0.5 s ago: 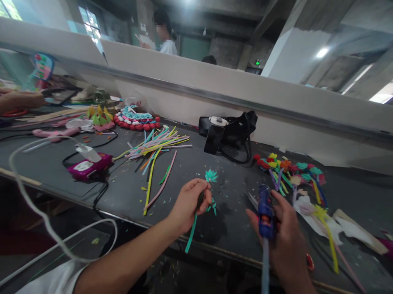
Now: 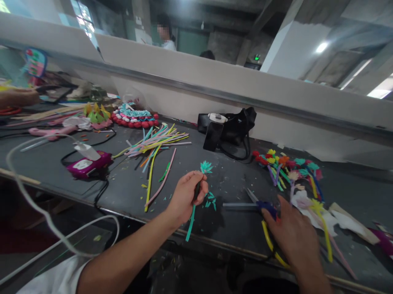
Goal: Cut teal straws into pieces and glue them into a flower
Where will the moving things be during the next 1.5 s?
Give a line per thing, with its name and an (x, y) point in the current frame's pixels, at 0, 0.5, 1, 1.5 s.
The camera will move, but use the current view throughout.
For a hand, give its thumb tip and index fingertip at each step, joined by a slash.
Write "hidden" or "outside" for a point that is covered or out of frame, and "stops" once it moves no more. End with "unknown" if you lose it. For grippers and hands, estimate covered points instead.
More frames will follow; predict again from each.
teal flower with stem: (198, 192) (201, 197) (207, 203) (212, 210)
small teal straw piece: hidden (213, 202) (218, 203) (221, 199)
left hand: (204, 174)/(206, 179) (208, 180)/(210, 184) (216, 185)/(218, 192) (225, 193)/(220, 200)
right hand: (264, 206)/(275, 195) (218, 206)/(217, 209) (222, 208)/(221, 211) (223, 206)/(223, 210)

